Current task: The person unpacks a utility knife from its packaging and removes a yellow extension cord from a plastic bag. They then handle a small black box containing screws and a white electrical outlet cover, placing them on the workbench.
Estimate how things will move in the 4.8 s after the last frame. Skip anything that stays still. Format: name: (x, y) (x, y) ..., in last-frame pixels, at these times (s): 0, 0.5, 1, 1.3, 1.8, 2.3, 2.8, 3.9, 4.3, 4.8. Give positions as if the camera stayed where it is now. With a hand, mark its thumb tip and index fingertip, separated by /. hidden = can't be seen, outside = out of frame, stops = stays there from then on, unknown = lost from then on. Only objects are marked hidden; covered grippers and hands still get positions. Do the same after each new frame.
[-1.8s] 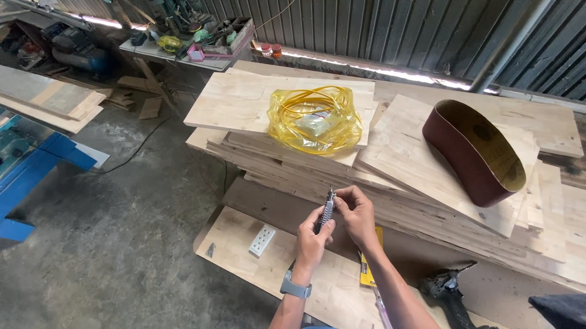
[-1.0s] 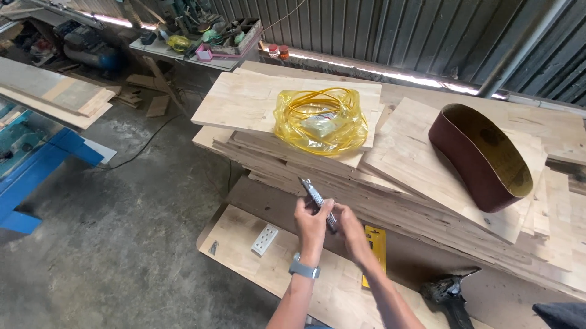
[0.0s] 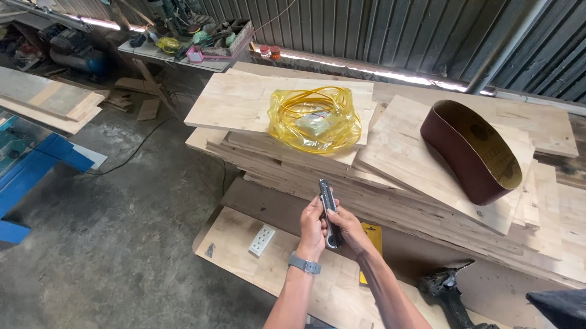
silver and black utility knife: (329, 213) (324, 212) (320, 214) (322, 215) (323, 218) (319, 217) (320, 213) (321, 210) (324, 205) (318, 201)
left hand: (321, 199)/(329, 192) (312, 199)/(320, 191) (304, 198)/(313, 188) (309, 201)/(311, 188) (305, 189)/(310, 194) (304, 187)/(306, 192) (310, 187)/(317, 193) (312, 194)/(329, 200) (314, 184)/(328, 200) (309, 191)/(327, 194)
right hand: (328, 210)/(324, 212) (329, 217)/(319, 208) (329, 228)/(315, 208) (333, 222)/(319, 211) (334, 224)/(321, 216) (329, 223)/(317, 220) (330, 221)/(317, 223) (331, 201)/(316, 215) (324, 197)/(315, 216) (322, 203)/(312, 202)

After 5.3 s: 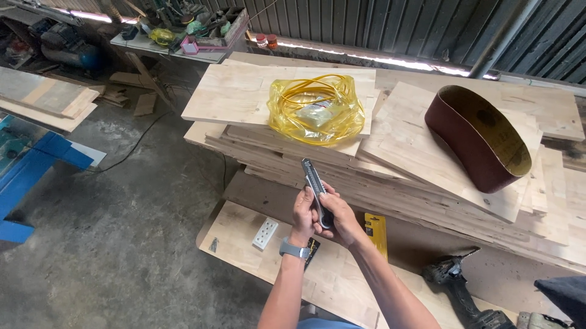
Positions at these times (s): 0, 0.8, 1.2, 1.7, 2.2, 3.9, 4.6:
silver and black utility knife: (318, 193) (317, 192) (322, 195) (326, 198) (331, 195) (411, 137) (413, 132)
left hand: (308, 181)/(325, 189) (305, 186)/(326, 184) (313, 191)/(335, 190) (316, 190)/(336, 188) (322, 183)/(337, 179) (300, 292)/(308, 294) (312, 270)/(299, 248)
right hand: (320, 195)/(310, 200) (329, 204)/(316, 194) (331, 199)/(322, 213) (327, 201)/(324, 210) (342, 200)/(329, 193) (422, 131)/(418, 143) (418, 173)/(433, 162)

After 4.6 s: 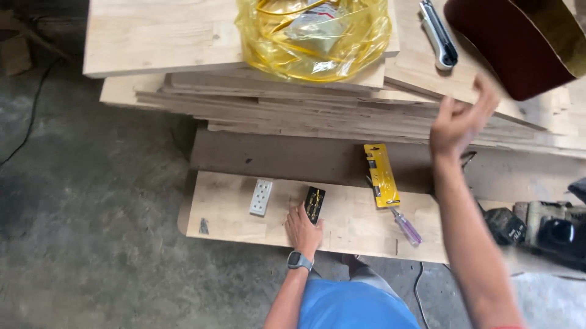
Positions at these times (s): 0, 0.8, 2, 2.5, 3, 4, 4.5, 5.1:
yellow knife packaging card: (382, 175) (385, 169) outside hidden hidden hidden hidden hidden
left hand: (322, 220)/(302, 202) (306, 228)/(292, 214) (396, 254)/(394, 251) (335, 260)/(333, 255) (266, 208)/(242, 202) (303, 209)/(288, 197) (299, 214)/(282, 200) (305, 215)/(289, 206)
right hand: (450, 95)/(475, 78) (383, 190)/(399, 176) outside unknown

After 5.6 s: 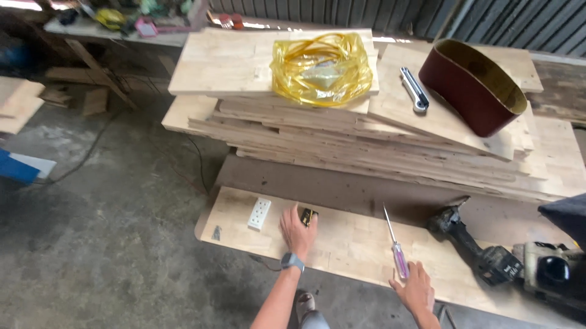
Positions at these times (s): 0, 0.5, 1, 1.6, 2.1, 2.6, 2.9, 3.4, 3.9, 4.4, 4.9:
yellow plastic bag: (321, 70) (321, 70) (317, 73) (302, 49) (293, 48) (293, 48) (315, 51) (313, 58) (266, 49) (275, 38) (289, 36)
yellow electrical cord: (322, 61) (322, 61) (322, 61) (322, 61) (317, 73) (330, 77) (332, 75) (356, 48) outside (434, 211) (406, 233)
small clear plastic packet: (322, 71) (322, 71) (327, 61) (246, 188) (238, 209) (231, 214) stops
left hand: (315, 217)/(296, 205) (318, 79)/(318, 82) (324, 71)/(329, 67) (238, 189)/(239, 188) (234, 205)/(221, 200) (314, 91)/(311, 61) (297, 71)/(291, 61) (270, 66)/(276, 45) (221, 49)/(231, 44) (256, 77)/(244, 74) (371, 254)/(392, 250)
right hand: (390, 279)/(409, 263) (339, 150)/(358, 118) (333, 102)/(354, 85) (333, 96)/(314, 70) (321, 86)/(328, 41) (332, 76)/(345, 73) (340, 64)/(350, 64) (378, 31)/(385, 29) (490, 34)/(489, 37) (419, 175)/(418, 175) (386, 196)/(379, 203)

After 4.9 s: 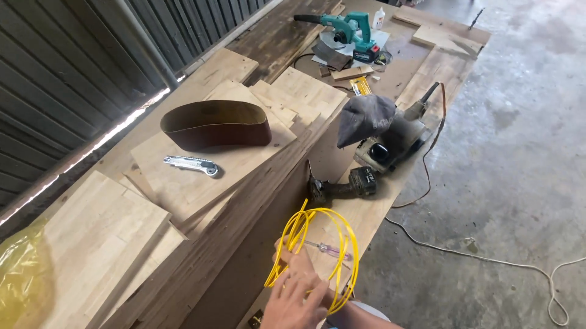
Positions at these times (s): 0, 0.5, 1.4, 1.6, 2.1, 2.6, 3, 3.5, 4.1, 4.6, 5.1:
yellow electrical cord: (316, 256) (330, 292) outside outside outside outside outside outside outside outside outside
left hand: (322, 306)/(326, 285) (284, 269)/(284, 260) outside outside outside outside outside outside outside outside outside
right hand: (276, 242)/(280, 251) (278, 281)/(271, 263) outside outside (385, 303)/(386, 314) outside outside (409, 306)/(405, 316) (436, 263)/(430, 266) outside outside

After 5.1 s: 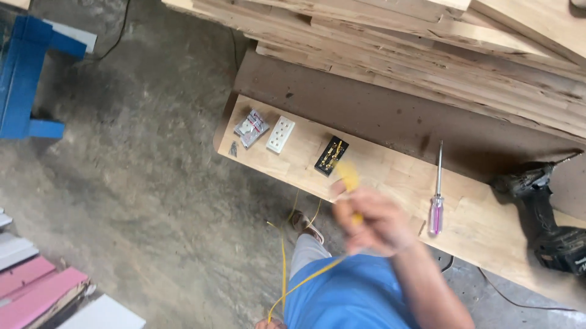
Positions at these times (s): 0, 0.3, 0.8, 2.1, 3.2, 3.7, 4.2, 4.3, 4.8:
yellow electrical cord: (307, 277) (385, 262) (499, 166) (394, 171) (391, 177) (385, 176) (404, 160) (404, 156) (417, 163)
black socket box with brass terminals: (331, 155) (331, 155) (331, 155) (333, 174) (352, 176) (348, 174) (359, 158) (356, 153) (366, 155)
white outlet cover: (280, 133) (280, 133) (280, 133) (280, 133) (287, 140) (263, 109) (292, 112) (292, 120) (308, 152)
left hand: (267, 305)/(269, 304) (264, 308)/(266, 302) (297, 213)/(292, 203) (333, 190)/(320, 169) (285, 153)/(283, 129) (279, 110)/(249, 106) (305, 132)/(279, 110) (303, 142)/(283, 121) (307, 164)/(299, 146)
right hand: (353, 198)/(339, 202) (556, 193)/(540, 180) (513, 199)/(518, 216) (378, 169)/(364, 171) (374, 177)/(368, 176) (369, 173)/(364, 175) (384, 160)/(377, 158) (384, 154)/(376, 151) (396, 158)/(386, 152)

